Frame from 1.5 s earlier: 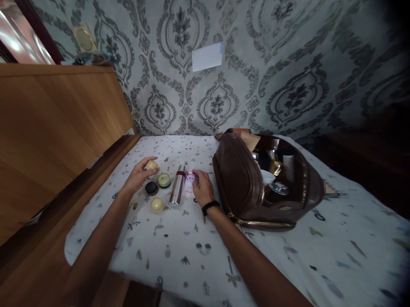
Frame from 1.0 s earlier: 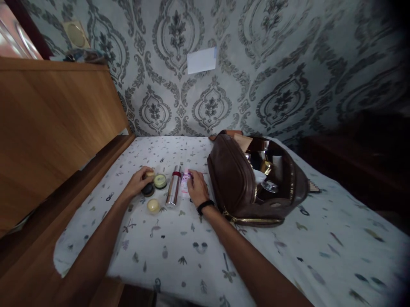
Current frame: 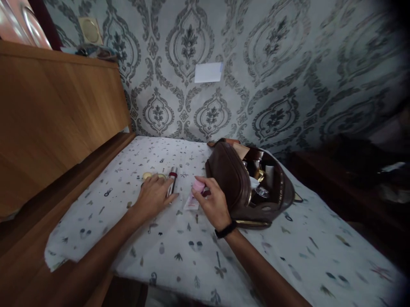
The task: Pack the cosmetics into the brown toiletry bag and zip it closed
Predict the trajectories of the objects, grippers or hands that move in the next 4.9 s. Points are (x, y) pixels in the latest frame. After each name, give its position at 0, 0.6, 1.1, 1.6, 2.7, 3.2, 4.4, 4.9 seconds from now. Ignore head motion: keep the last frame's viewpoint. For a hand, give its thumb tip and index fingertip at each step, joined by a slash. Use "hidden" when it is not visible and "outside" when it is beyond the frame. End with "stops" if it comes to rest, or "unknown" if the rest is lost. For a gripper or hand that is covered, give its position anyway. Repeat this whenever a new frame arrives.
pink tube with pink cap: (195, 193) (223, 217) (241, 208) (279, 166) (279, 188) (275, 194) (270, 194) (268, 192)
left hand: (174, 192)/(172, 182) (206, 222)/(213, 195) (259, 215)/(259, 180) (303, 160)/(296, 145) (286, 183)/(286, 183) (279, 190)/(277, 190) (277, 191)/(274, 190) (281, 191)/(276, 189)
right hand: (193, 188)/(194, 178) (225, 223)/(226, 200) (296, 218)/(292, 195) (302, 212)/(280, 211) (303, 217)/(285, 207) (306, 219)/(287, 212) (313, 202)/(303, 190) (310, 205)/(299, 194)

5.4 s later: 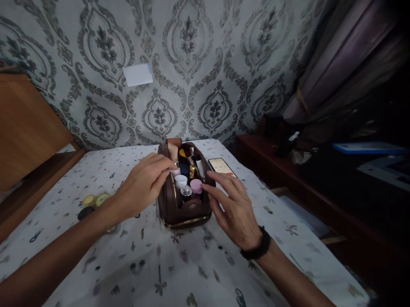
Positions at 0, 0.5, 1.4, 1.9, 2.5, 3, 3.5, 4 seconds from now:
green jar with dark green lid: (102, 200) (102, 200) (102, 200) (101, 198) (107, 210) (112, 211) (165, 140) (181, 141)
left hand: (168, 169)/(176, 173) (85, 197)/(93, 195) (61, 203)/(68, 199) (101, 205)/(105, 192) (104, 224)/(107, 201) (114, 218)/(119, 200) (168, 148)/(168, 132) (184, 144)/(184, 139)
right hand: (211, 195)/(200, 187) (202, 197)/(188, 187) (114, 204)/(114, 203) (121, 204)/(119, 204) (119, 206)/(114, 207) (120, 206)/(123, 210) (126, 246)/(128, 242) (135, 242)/(134, 239)

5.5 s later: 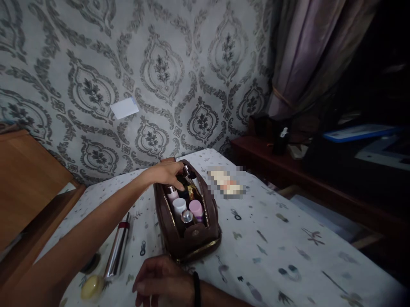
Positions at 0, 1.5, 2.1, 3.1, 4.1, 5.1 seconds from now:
small jar with black lid: (91, 263) hidden hidden (86, 259) (131, 273) (182, 187)
left hand: (182, 189)/(182, 175) (165, 177)/(169, 172) (171, 189)/(177, 190) (89, 253)/(81, 258) (124, 288)/(132, 262) (181, 192)/(185, 180)
right hand: (134, 291)/(136, 289) (134, 286)/(136, 289) (134, 288)/(135, 290) (130, 276)/(133, 286) (132, 283)/(137, 272) (135, 296)/(132, 288)

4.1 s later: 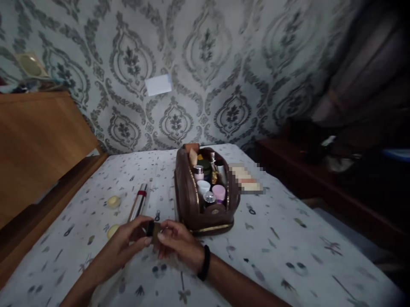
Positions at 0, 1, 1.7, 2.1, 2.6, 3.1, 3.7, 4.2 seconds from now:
small jar with black lid: (153, 229) (212, 170) (211, 172) (213, 171) (212, 173) (211, 177) stops
left hand: (151, 237)/(155, 222) (211, 174)/(217, 164) (217, 174)/(206, 173) (213, 174)/(209, 171) (211, 178)/(215, 172) (212, 184)/(211, 182) (209, 162)/(210, 168) (206, 179)/(203, 187)
right hand: (159, 235)/(157, 230) (165, 243)/(155, 240) stops

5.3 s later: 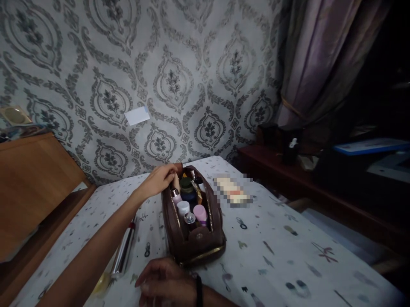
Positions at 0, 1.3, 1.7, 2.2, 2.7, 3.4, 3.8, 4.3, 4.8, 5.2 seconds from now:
small yellow jar: (98, 242) (98, 242) (98, 242) (98, 242) (98, 242) (98, 242) (98, 242) (95, 240) (125, 260) (136, 259)
left hand: (172, 174)/(178, 173) (174, 174)/(179, 173) (178, 172)/(180, 173) (183, 173)/(181, 171) (181, 173)/(180, 176) (169, 163)/(171, 169) (117, 218)/(119, 221) (99, 244)/(100, 234) (124, 267)/(130, 248) (136, 269)/(145, 249)
right hand: (139, 291)/(137, 288) (139, 290)/(136, 286) (138, 290)/(137, 286) (138, 288)/(137, 287) (138, 287)/(137, 288) (140, 284)/(137, 286) (137, 283)/(135, 287) (134, 282)/(134, 286) (141, 272)/(134, 277) (148, 266)/(137, 280)

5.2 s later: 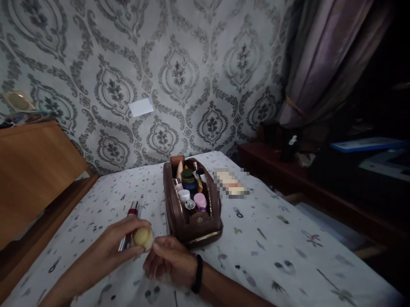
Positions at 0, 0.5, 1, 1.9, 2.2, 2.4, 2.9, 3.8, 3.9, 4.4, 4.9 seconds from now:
small yellow jar: (143, 237) (189, 178) (191, 183) (194, 191) (194, 192) (193, 193) (192, 191) stops
left hand: (144, 244)/(151, 229) (189, 180)/(189, 181) (192, 193)/(189, 191) (191, 189)/(190, 192) (191, 189)/(189, 192) (189, 190)/(190, 191) (189, 188)/(190, 188) (188, 192)/(189, 189) (188, 186)/(191, 184) (148, 189)/(151, 187) (111, 234)/(114, 235)
right hand: (154, 242)/(143, 256) (152, 246)/(142, 256) (154, 243)/(145, 254) (151, 246)/(144, 257) (151, 246)/(143, 256) (150, 247)/(143, 257) (150, 250)/(142, 258) (148, 252)/(141, 259) (149, 251)/(142, 259) (148, 251)/(142, 259) (145, 251)/(140, 258)

